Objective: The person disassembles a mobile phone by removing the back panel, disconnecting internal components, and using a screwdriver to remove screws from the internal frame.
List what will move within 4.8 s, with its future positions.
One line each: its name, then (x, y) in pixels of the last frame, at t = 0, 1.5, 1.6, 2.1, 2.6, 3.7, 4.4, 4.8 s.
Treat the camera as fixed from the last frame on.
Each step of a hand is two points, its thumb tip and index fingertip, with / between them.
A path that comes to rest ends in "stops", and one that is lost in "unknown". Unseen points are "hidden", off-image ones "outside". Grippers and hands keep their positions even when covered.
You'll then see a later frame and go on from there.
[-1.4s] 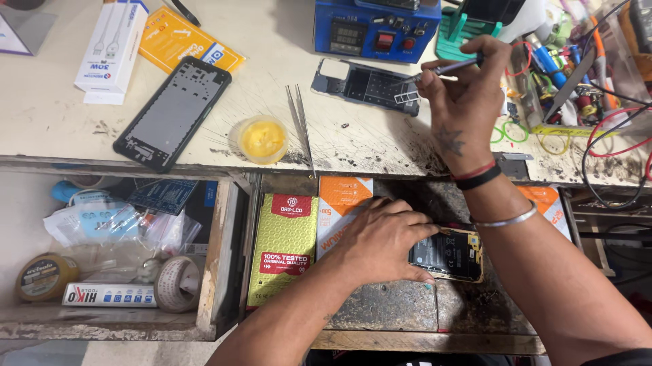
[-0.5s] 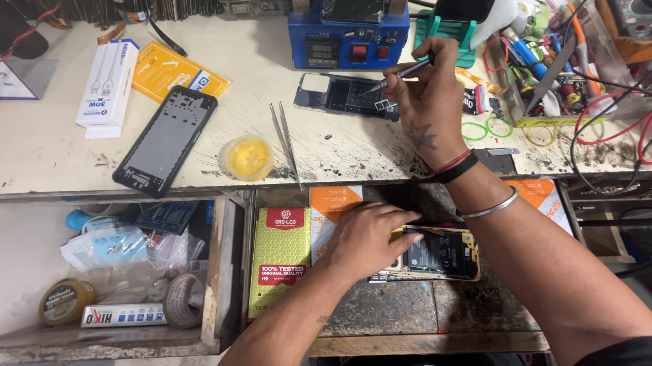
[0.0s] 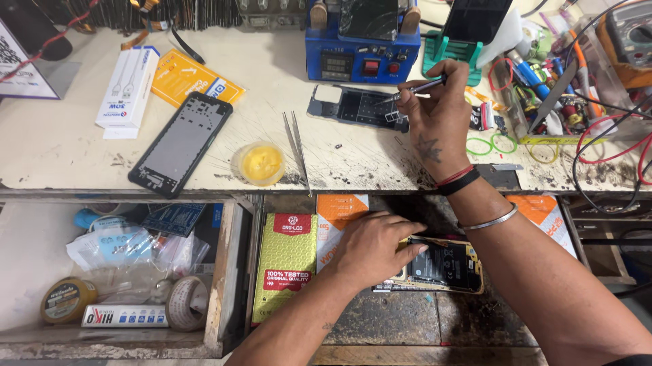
gold phone with exposed battery: (430, 263) (435, 265) (435, 264) (433, 268) (431, 267) (445, 256) stops
silver precision screwdriver: (416, 88) (468, 217) (468, 217) (466, 223) (458, 223) (548, 280) (507, 281) (516, 289)
left hand: (423, 248)/(421, 227) (427, 239)/(421, 230) (427, 239)/(420, 230) (427, 240)/(418, 230) (429, 247)/(415, 235) (434, 259)/(433, 228) stops
right hand: (405, 87)/(434, 73) (466, 226)/(490, 193) (464, 227)/(489, 195) (459, 234)/(485, 202) (458, 227)/(479, 202) (527, 284)/(573, 258) (522, 302)/(527, 283) (509, 300)/(526, 271)

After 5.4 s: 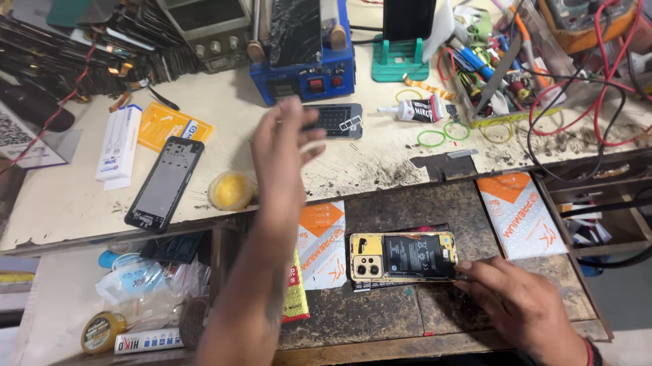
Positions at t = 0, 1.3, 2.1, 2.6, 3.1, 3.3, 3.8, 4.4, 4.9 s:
gold phone with exposed battery: (402, 256) (406, 256) (408, 256) (406, 261) (405, 257) (401, 259) (401, 259) (393, 252) (391, 191)
silver precision screwdriver: (465, 277) (459, 272) (469, 271) (469, 279) (467, 277) (483, 243) (394, 143) (385, 135) (385, 135)
blue phone with cracked screen: (295, 26) (313, 117) (346, 162) (331, 165) (329, 164) (305, 173) (285, 168) (281, 159) (254, 158)
left hand: (298, 106)/(307, 110) (287, 159)/(302, 158) (312, 205)/(325, 203) (298, 206)/(316, 202) (298, 210)/(314, 192) (302, 222)/(314, 191) (303, 220)/(295, 180) (300, 207)/(292, 174) (279, 205)/(268, 173)
right hand: (470, 289)/(469, 266) (474, 290)/(468, 262) (467, 287)/(466, 255) (462, 292)/(464, 263) (462, 292)/(460, 256) (465, 270)/(488, 221) (390, 166)/(391, 154) (407, 282)/(400, 231) (401, 224)/(399, 169)

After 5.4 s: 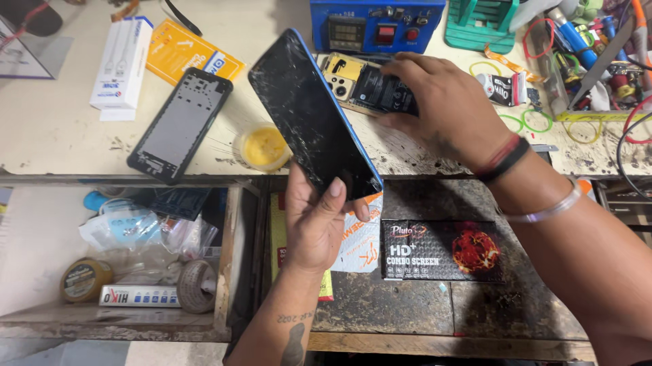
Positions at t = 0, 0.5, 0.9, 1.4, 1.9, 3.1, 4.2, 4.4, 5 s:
blue phone with cracked screen: (315, 117) (388, 187) (444, 204) (455, 214) (412, 266) (488, 195) (471, 236) stops
left hand: (340, 181)/(330, 143) (406, 207)/(391, 156) (413, 185)/(464, 203) (392, 192)/(403, 175) (376, 178)/(377, 204) (390, 175)/(430, 182) (477, 247)/(472, 212) (478, 245)/(472, 212) (476, 247)/(468, 216)
right hand: (380, 124)/(390, 69) (429, 246)/(437, 220) (495, 229)/(531, 183) (466, 233)/(492, 230) (415, 293)/(438, 284) (525, 200)/(542, 175) (502, 221)/(551, 192) stops

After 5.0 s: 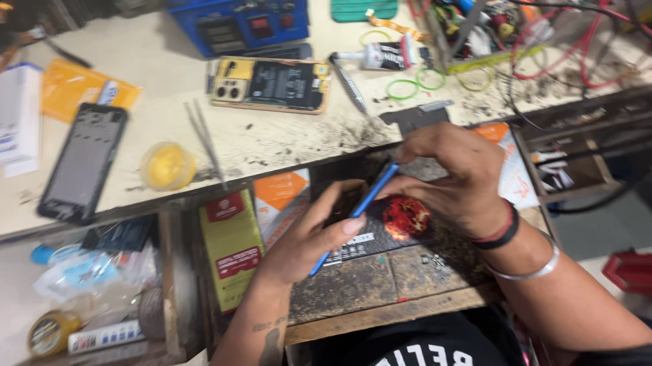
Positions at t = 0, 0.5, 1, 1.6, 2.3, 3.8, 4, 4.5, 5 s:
blue phone with cracked screen: (357, 216) (351, 217) (330, 194) (287, 181) (303, 182) (311, 191) (308, 191) stops
SIM ejector pin on a tan cord: hidden hidden hidden hidden (635, 74) (447, 190) (445, 195) (447, 196) (449, 190)
left hand: (357, 223)/(365, 191) (357, 224)/(369, 193) (316, 203)/(337, 163) (299, 204)/(288, 150) (313, 199)/(298, 149) (341, 202)/(296, 172) (343, 203)/(295, 174) (343, 204)/(291, 180) (348, 199)/(291, 179)
right hand: (380, 190)/(406, 154) (383, 191)/(405, 163) (371, 179)/(388, 150) (458, 124)/(461, 114) (616, 79)/(625, 67) (374, 233)/(379, 226) (373, 233)/(377, 226) (372, 230)/(377, 224) (383, 227)/(385, 221)

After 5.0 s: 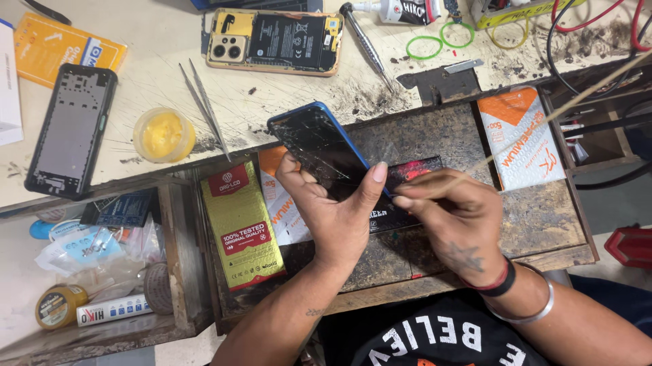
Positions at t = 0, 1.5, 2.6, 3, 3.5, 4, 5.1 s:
blue phone with cracked screen: (326, 156) (328, 142) (337, 145) (326, 140) (294, 146) (285, 148) hidden
small SIM tray with card: hidden hidden (388, 192) (388, 184) (351, 109) (308, 22) hidden
left hand: (376, 169)/(309, 144) (375, 164)/(307, 137) (377, 159)/(305, 133) (369, 153)/(294, 130) (333, 150)/(267, 134) (317, 151)/(265, 133) (362, 137)/(334, 113)
right hand: (409, 199)/(413, 193) (372, 195)/(373, 175) (377, 205)/(380, 184) (390, 189)/(389, 185) (391, 89)/(396, 78) (292, 46)/(284, 28) (130, 259)/(130, 205)

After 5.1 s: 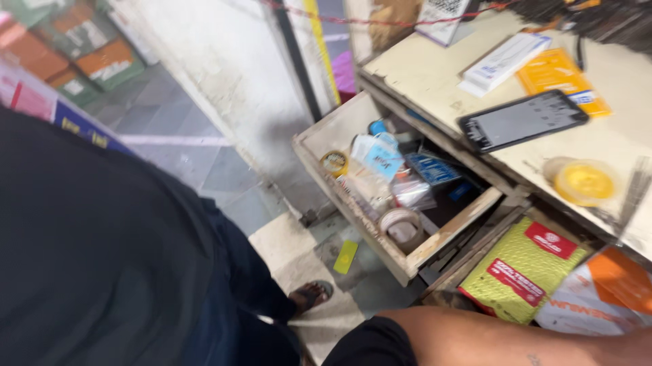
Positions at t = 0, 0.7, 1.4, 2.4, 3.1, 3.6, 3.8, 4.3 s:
right hand: (547, 219)/(545, 184) (600, 281)/(582, 232) outside outside outside outside outside outside

